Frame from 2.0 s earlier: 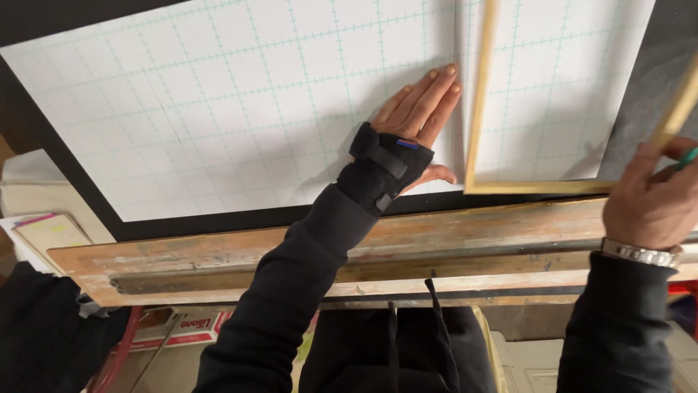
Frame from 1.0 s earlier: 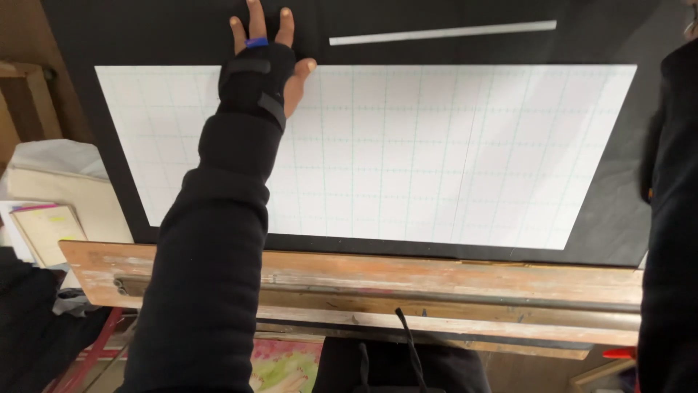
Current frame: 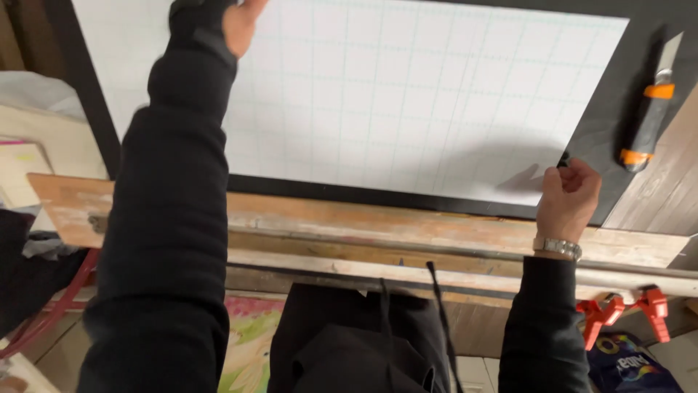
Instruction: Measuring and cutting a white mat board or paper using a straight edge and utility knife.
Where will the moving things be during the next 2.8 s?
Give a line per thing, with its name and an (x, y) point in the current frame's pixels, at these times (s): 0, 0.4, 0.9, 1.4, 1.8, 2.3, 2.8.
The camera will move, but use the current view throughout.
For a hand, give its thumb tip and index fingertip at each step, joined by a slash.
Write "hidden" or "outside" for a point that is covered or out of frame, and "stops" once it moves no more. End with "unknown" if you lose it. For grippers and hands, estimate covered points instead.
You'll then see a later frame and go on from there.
white grid-printed board: (349, 93) (356, 88) (393, 137) (412, 251) (393, 311) (411, 337) (421, 354)
left hand: (256, 0)/(242, 9) (151, 106)/(106, 95) (153, 103)/(151, 92) (208, 171)/(215, 157) (203, 206)/(215, 188) (230, 244)/(240, 229) (240, 251)/(247, 240)
right hand: (551, 168)/(570, 159) (564, 164)/(576, 159) (596, 211)/(598, 208) unknown

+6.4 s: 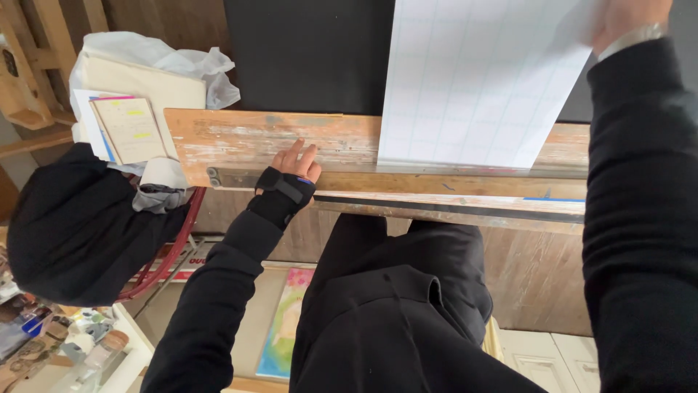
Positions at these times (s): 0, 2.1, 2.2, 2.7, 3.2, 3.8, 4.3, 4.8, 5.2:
white grid-printed board: (485, 66) (437, 121) (437, 121) (431, 124) (432, 131) (430, 137) stops

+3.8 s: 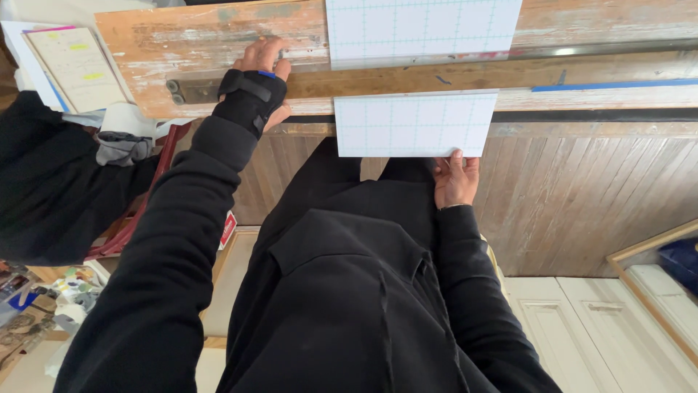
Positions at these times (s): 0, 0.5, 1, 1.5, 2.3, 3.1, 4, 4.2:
left hand: (278, 100)/(282, 74) (277, 99)/(281, 73) (275, 96)/(281, 70) (275, 98)/(281, 72) (322, 76)/(319, 64) (317, 92)/(326, 66) (323, 95)/(324, 64) (318, 93)/(321, 64)
right hand: (460, 151)/(462, 146) (460, 151)/(463, 144) (461, 152)/(463, 146) (461, 152)/(464, 147) (446, 149)/(446, 146) (443, 147)/(444, 142) (491, 144)/(488, 146) (488, 153)/(479, 153)

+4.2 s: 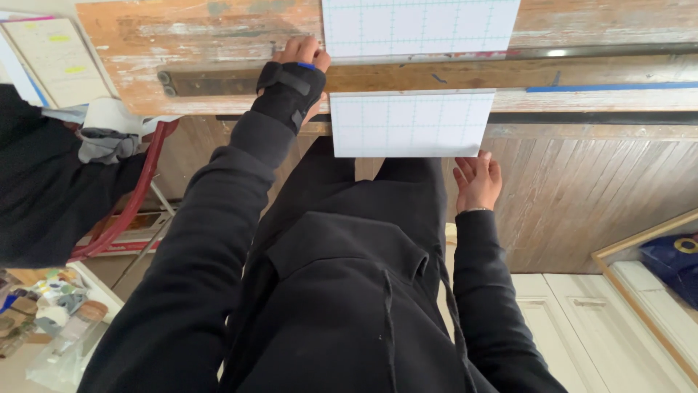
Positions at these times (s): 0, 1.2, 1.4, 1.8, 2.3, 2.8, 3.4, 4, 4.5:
right hand: (489, 154)/(479, 154) (483, 160)/(476, 158) (473, 169)/(473, 163) (453, 182)/(465, 162) (512, 82)/(492, 82) (531, 7)/(491, 21) (534, 8)/(495, 23) (529, 31)/(494, 33) (534, 26)/(501, 32)

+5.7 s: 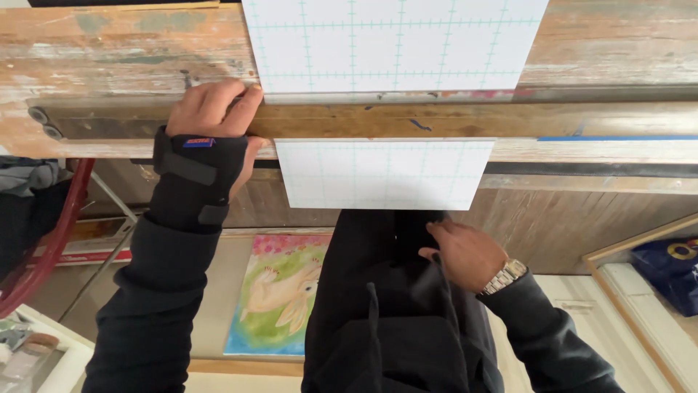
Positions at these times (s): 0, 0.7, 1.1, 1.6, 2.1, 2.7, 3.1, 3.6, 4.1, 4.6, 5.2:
left hand: (261, 145)/(258, 92) (258, 144)/(257, 92) (258, 144)/(257, 93) (256, 143)/(256, 90) (255, 142)/(254, 88) (257, 131)/(253, 91) (249, 112)/(253, 90) (249, 108)/(256, 91) (247, 113)/(253, 90) (249, 112)/(255, 91) (254, 141)/(253, 92)
right hand: (425, 247)/(435, 220) (430, 242)/(436, 212) (434, 245)/(437, 219) (614, 37)/(532, 32) (577, 32)/(503, 39) (301, 45)/(267, 54) (269, 54)/(248, 61) (269, 53)/(247, 58) (279, 40)/(253, 53) (291, 43)/(262, 55) (553, 47)/(491, 51)

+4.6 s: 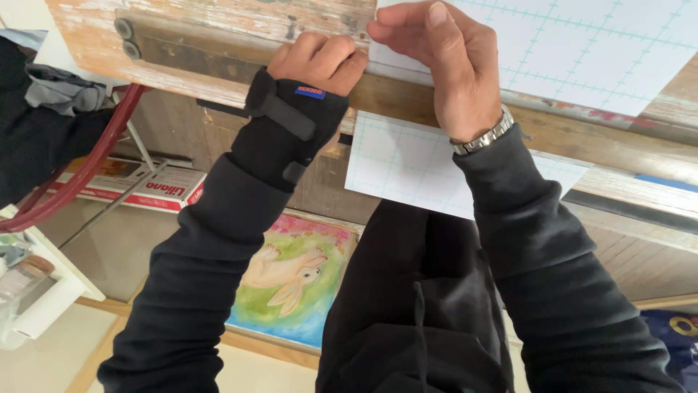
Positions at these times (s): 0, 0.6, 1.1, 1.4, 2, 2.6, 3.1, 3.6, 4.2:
left hand: (346, 77)/(361, 57) (339, 108)/(361, 57) (342, 108)/(366, 51) (343, 107)/(365, 52) (341, 108)/(363, 53) (338, 106)/(361, 51) (335, 108)/(359, 54) (333, 111)/(357, 54) (344, 83)/(356, 63)
right hand: (446, 12)/(394, 20) outside/(625, 76) (484, 235)/(466, 215) (464, 267)/(473, 240) (473, 264)/(491, 231) (631, 191)/(573, 191) outside/(638, 68) outside/(618, 72) (482, 36)/(425, 43)

